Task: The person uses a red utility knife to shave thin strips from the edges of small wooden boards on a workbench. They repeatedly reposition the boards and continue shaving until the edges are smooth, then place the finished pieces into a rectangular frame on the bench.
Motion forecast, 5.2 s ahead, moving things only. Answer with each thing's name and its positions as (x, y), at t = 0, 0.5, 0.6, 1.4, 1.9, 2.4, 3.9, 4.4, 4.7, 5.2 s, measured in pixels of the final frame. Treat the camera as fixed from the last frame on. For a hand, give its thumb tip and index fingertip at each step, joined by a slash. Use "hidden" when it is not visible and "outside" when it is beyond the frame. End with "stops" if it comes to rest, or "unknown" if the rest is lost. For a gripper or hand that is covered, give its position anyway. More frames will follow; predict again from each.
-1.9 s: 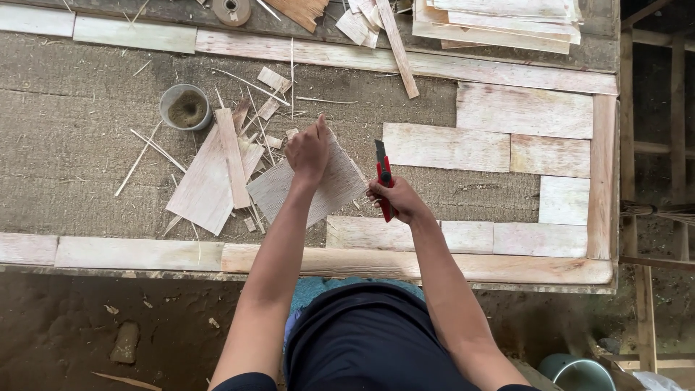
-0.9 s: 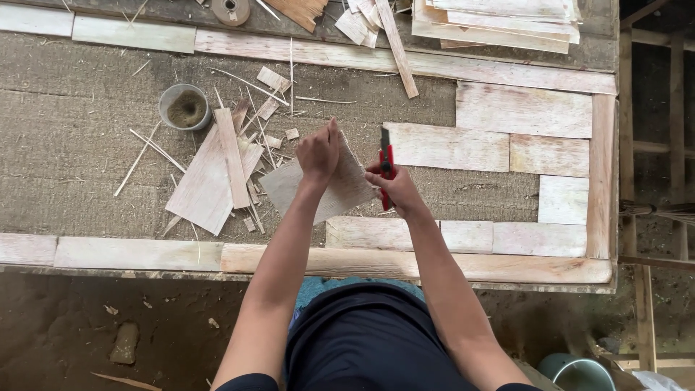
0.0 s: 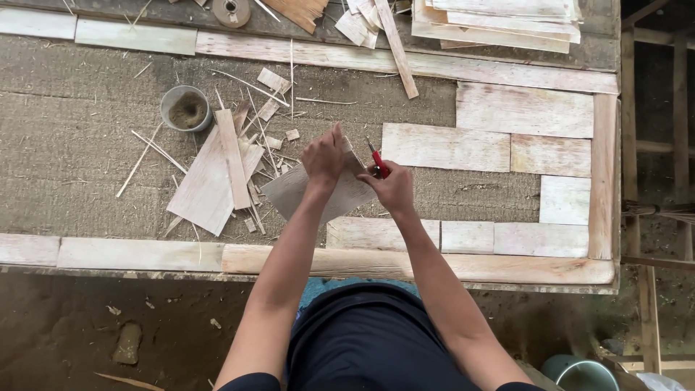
red utility knife: (378, 162) (376, 163) (383, 161) (385, 151) (387, 156) (390, 168) (385, 169) (393, 157) (381, 153) (368, 149)
thin rectangular wooden board: (319, 185) (319, 184) (321, 185) (329, 193) (323, 192) (315, 179) (326, 173) (320, 152) (328, 165) (320, 164)
left hand: (343, 129)/(340, 151) (348, 131)/(341, 151) (348, 132)/(342, 152) (366, 145)/(356, 160) (369, 147)/(357, 162) (320, 121)/(327, 147) (341, 136)/(337, 145) (354, 163)/(373, 158) (361, 185)/(373, 173) (349, 189)/(344, 135)
right hand: (355, 178)/(368, 171) (358, 182)/(366, 178) (356, 179)/(369, 169) (364, 163)/(368, 157) (364, 165)/(370, 161) (365, 186)/(379, 174) (370, 182)/(376, 177) (375, 149)/(377, 154) (362, 155)/(369, 154) (355, 157)/(359, 160)

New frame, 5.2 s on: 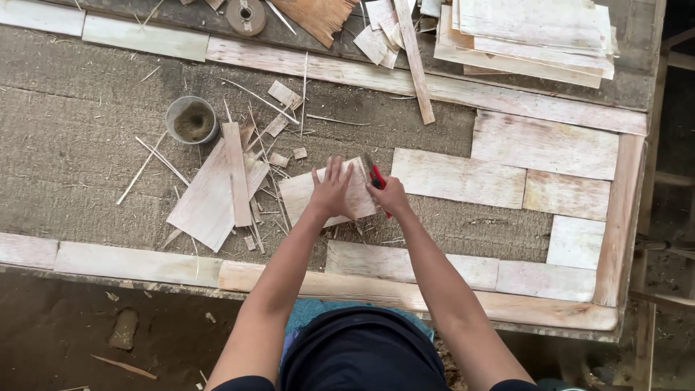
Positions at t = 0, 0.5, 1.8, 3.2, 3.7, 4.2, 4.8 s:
red utility knife: (377, 179) (369, 157) (372, 151) (369, 174) (373, 198) (378, 214) (371, 179)
left hand: (354, 223)/(353, 166) (354, 224)/(351, 169) (351, 221)/(357, 167) (345, 210)/(356, 164) (347, 218)/(355, 164) (352, 220)/(356, 163) (351, 225)/(356, 170)
right hand: (363, 187)/(367, 190) (355, 171)/(363, 168) (357, 162)/(369, 160) (360, 184)/(369, 187) (363, 207)/(373, 208) (368, 222)/(376, 226) (361, 188)/(372, 192)

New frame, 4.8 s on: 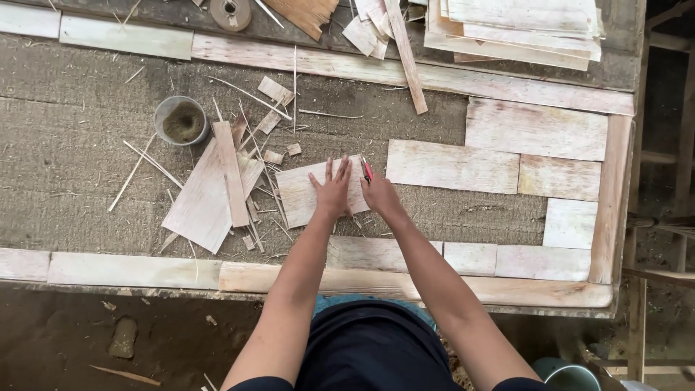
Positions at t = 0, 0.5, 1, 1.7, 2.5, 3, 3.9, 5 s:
red utility knife: (367, 172) (363, 169) (365, 179) (365, 171) (372, 182) (368, 189) (377, 206) (369, 200)
thin rectangular wooden board: (323, 191) (324, 191) (320, 192) (323, 192) (315, 171) (313, 170) (314, 168) (345, 180)
left hand: (350, 219)/(351, 163) (351, 218)/(352, 163) (350, 219)/(351, 164) (353, 218)/(351, 162) (352, 188)/(349, 154) (356, 182)/(347, 154) (357, 194)/(347, 151) (369, 192)/(330, 151)
right hand: (358, 181)/(369, 185) (353, 180)/(362, 184) (354, 192)/(364, 193) (357, 180)/(366, 184) (363, 193)/(371, 198) (358, 199)/(367, 203) (366, 218)/(373, 224) (344, 211)/(354, 206)

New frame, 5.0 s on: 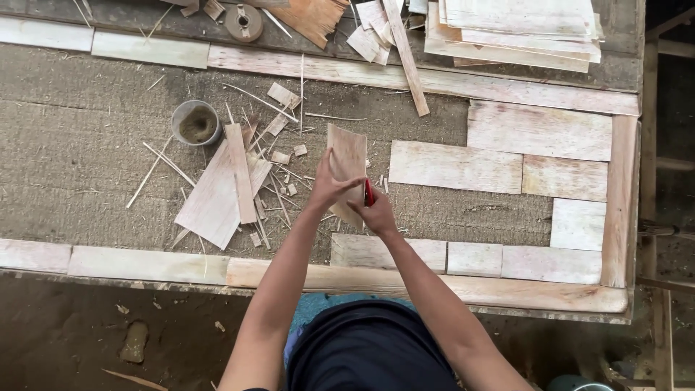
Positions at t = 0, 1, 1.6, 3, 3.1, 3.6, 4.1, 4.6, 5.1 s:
red utility knife: (369, 193) (253, 183) (277, 181) (357, 186) (359, 185) (324, 188) (294, 191) (289, 205) (301, 220)
thin rectangular wooden board: (346, 174) (200, 264) (184, 251) (226, 264) (223, 263) (205, 259) (181, 258) (149, 239) (229, 202)
narrow wooden strip: (240, 174) (248, 172) (264, 152) (346, 161) (350, 156) (321, 152) (291, 157) (278, 177) (278, 177)
left hand: (369, 184)/(332, 147) (201, 227)/(214, 219) (201, 214)/(210, 210) (235, 228)/(244, 224) (231, 226)/(240, 221) (214, 221)/(225, 218) (189, 220)/(201, 216) (176, 193)/(186, 182) (225, 161)/(245, 156)
right hand: (345, 203)/(356, 200) (240, 201)/(253, 195) (263, 188)/(274, 185) (346, 201)/(349, 191) (348, 196)/(352, 184) (313, 198)/(316, 188) (286, 205)/(288, 198) (269, 210)/(278, 211) (277, 217)/(291, 224)

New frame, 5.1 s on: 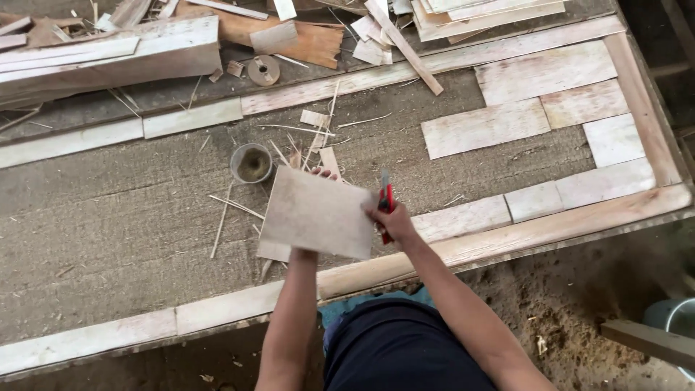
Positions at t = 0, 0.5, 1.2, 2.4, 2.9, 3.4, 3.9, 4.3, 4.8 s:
red utility knife: (387, 206) (506, 162) (554, 150) (603, 153) (585, 179) (575, 209) (545, 203) (540, 199) (536, 199)
thin rectangular wooden board: (318, 213) (440, 169) (484, 146) (540, 144) (522, 160) (518, 187) (493, 190) stops
left hand: (302, 181)/(318, 170) (387, 181)/(389, 169) (447, 180)/(437, 162) (461, 190)/(454, 176) (411, 234)/(400, 227) (422, 246)/(404, 231) (413, 246)/(402, 233) stops
right hand: (365, 211)/(378, 213) (487, 156)/(490, 159) (535, 152)/(535, 147) (586, 151)/(585, 147) (567, 172)/(569, 170) (559, 203)/(561, 202) (531, 202)/(535, 199) (528, 198)/(534, 196) (525, 198)/(531, 197)

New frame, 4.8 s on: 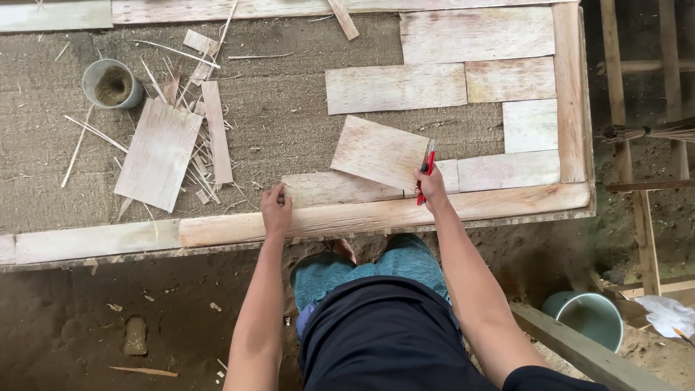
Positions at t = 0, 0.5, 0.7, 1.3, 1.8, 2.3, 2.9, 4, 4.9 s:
red utility knife: (426, 172) (426, 172) (426, 171) (430, 170) (475, 150) (526, 119) (532, 115) (532, 116) (548, 109)
thin rectangular wooden board: (379, 154) (380, 155) (379, 154) (382, 151) (424, 140) (470, 125) (476, 122) (477, 125) (477, 119)
left hand: (290, 200)/(282, 184) (292, 199)/(283, 183) (299, 204)/(282, 183) (307, 191)/(287, 177) (390, 150)/(380, 133) (434, 142)/(422, 122) (438, 142)/(425, 121) (439, 145)/(427, 124) (440, 120)/(431, 114)
right hand: (415, 169)/(421, 168) (415, 170)/(420, 169) (414, 169)/(420, 169) (419, 167)/(424, 165) (463, 150)/(467, 147) (511, 130)/(513, 125) (519, 124)/(517, 120) (519, 127)/(518, 121) (528, 114)/(531, 108)

